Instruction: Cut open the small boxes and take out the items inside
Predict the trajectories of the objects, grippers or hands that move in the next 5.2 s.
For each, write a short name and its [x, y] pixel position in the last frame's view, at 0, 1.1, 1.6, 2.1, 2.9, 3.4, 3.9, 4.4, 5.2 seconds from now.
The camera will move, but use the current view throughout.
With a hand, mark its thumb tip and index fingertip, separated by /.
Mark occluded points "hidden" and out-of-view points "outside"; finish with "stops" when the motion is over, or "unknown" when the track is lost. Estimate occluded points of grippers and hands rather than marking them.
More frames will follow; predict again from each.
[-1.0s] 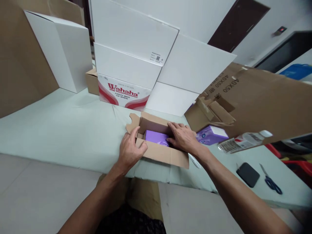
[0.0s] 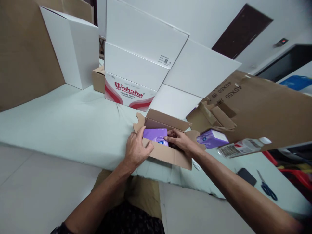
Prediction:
small brown cardboard box: [163, 143] [166, 147] [180, 150] [180, 150] [180, 150] [180, 150] [180, 150] [180, 150] [275, 181]
purple tissue pack: [156, 136] [174, 121] [182, 145] [203, 167] [212, 177] [202, 172] [197, 179] [134, 158] [137, 150]
left hand: [148, 142]/[144, 126] [150, 137]/[143, 122] [163, 156]/[160, 136] [172, 174]/[164, 148] [178, 188]/[175, 163] [176, 188]/[169, 161] [173, 210]/[158, 171] [120, 175]/[115, 138] [126, 157]/[120, 133]
right hand: [162, 138]/[167, 136] [185, 118]/[179, 122] [204, 144]/[188, 142] [215, 191]/[206, 165] [210, 197]/[218, 173] [198, 191]/[209, 170] [193, 199]/[207, 174] [202, 180]/[206, 167] [260, 199]/[247, 194]

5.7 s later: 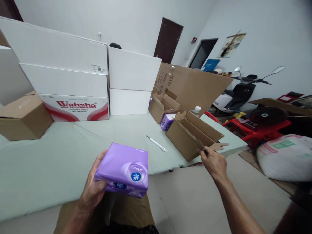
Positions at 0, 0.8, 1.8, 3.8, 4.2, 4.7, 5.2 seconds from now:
small brown cardboard box: [193, 136] [174, 120] [167, 110] stops
purple tissue pack: [123, 169] [133, 163] [152, 168] [172, 122] stops
small taped brown cardboard box: [24, 118] [24, 118] [24, 118] [29, 113] [17, 126] [98, 146] [119, 140]
left hand: [108, 177]/[108, 151] [121, 165]/[118, 147] [138, 173]/[133, 147] [36, 120]/outside [15, 131]/outside [81, 160]/[74, 135] [99, 141]/[94, 124]
right hand: [199, 149]/[199, 151] [176, 126]/[175, 128] [161, 164]/[142, 154] [161, 146]/[161, 141] stops

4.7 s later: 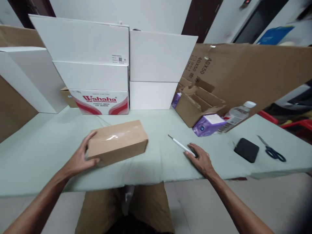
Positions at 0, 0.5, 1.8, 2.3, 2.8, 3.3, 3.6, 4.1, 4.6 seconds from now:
small taped brown cardboard box: [117, 142] [137, 140] [124, 138] [122, 140] [123, 139] [122, 138] [120, 138] [122, 139] [122, 137]
white utility knife: [182, 146] [182, 146] [143, 125] [128, 129] stops
left hand: [102, 156]/[96, 131] [118, 140]/[114, 121] [115, 136]/[120, 123] [115, 136]/[120, 123] [115, 136]/[120, 123] [114, 136]/[118, 122] [114, 142]/[117, 122] [116, 141]/[121, 124] [117, 140]/[116, 123]
right hand: [186, 151]/[186, 146] [186, 151]/[186, 147] [151, 130]/[148, 126] [135, 129]/[138, 133] [135, 129]/[139, 132] [136, 127]/[140, 132] [132, 130]/[138, 134] [132, 130]/[136, 135] [134, 128]/[137, 131]

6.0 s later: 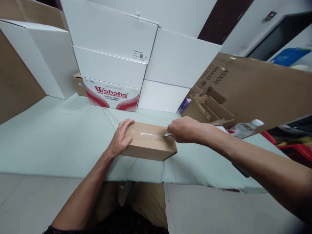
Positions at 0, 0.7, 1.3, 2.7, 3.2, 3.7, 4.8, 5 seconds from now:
small taped brown cardboard box: [148, 140] [149, 141] [150, 142] [153, 144] [152, 143] [150, 145] [147, 142] [147, 142]
white utility knife: [167, 135] [187, 142] [183, 150] [183, 150] [183, 150] [183, 150] hidden hidden
left hand: [128, 138]/[135, 122] [130, 138]/[135, 125] [125, 141]/[124, 132] [132, 150]/[138, 148] [134, 146]/[139, 149] [129, 142]/[133, 134] [125, 146]/[119, 130] [127, 146]/[118, 130]
right hand: [173, 135]/[172, 137] [191, 145]/[186, 143] [184, 143]/[180, 139] [159, 140]/[159, 129] [160, 139]/[158, 131] [182, 143]/[178, 137] [179, 145]/[172, 143] [175, 142]/[168, 141]

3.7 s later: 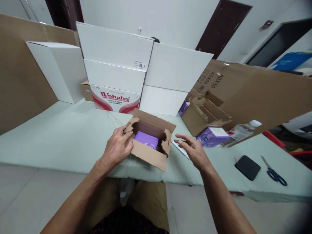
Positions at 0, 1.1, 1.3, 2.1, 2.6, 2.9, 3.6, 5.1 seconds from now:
small taped brown cardboard box: [149, 142] [146, 139] [146, 140] [147, 139] [147, 139] [147, 140] [147, 144] [135, 121]
purple tissue pack: [146, 140] [146, 140] [146, 140] [140, 137] [140, 137] [140, 136] [146, 123] [166, 146]
left hand: [129, 139]/[133, 132] [126, 142]/[121, 129] [128, 143]/[120, 129] [130, 144]/[121, 130] [130, 144]/[121, 131] [130, 144]/[120, 131] [133, 141]/[125, 130] [141, 154]/[132, 129]
right hand: [179, 140]/[176, 136] [176, 144]/[171, 142] [172, 140]/[166, 140] [150, 137]/[150, 132] [144, 140]/[149, 138] [145, 132]/[150, 135] [160, 118]/[157, 119] [168, 162]/[178, 143]

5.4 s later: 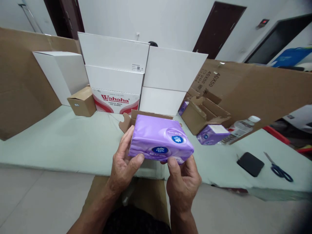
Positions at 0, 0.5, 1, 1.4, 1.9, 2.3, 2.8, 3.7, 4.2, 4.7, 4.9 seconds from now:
small taped brown cardboard box: [133, 120] [133, 120] [133, 120] [152, 133] [151, 133] [173, 138] [262, 176] [240, 147] [213, 123] [204, 114] [206, 115]
purple tissue pack: [160, 138] [145, 145] [116, 138] [110, 137] [106, 138] [103, 140] [146, 156] [147, 157] [155, 160] [160, 162] [159, 162]
left hand: [141, 153]/[132, 130] [131, 166]/[119, 125] [107, 152]/[101, 124] [102, 150]/[96, 126] [99, 151]/[91, 126] [98, 149]/[91, 131] [138, 162]/[131, 138] [142, 163]/[133, 139] [149, 165]/[139, 141] [154, 166]/[144, 144] [154, 165]/[143, 144]
right hand: [170, 156]/[177, 139] [159, 165]/[169, 144] [180, 154]/[182, 146] [169, 152]/[163, 141] [171, 149]/[162, 142] [197, 157]/[190, 151] [298, 209]/[293, 207] [250, 164]/[245, 158] [211, 134]/[214, 128] [198, 125]/[209, 114] [189, 140]/[187, 133]

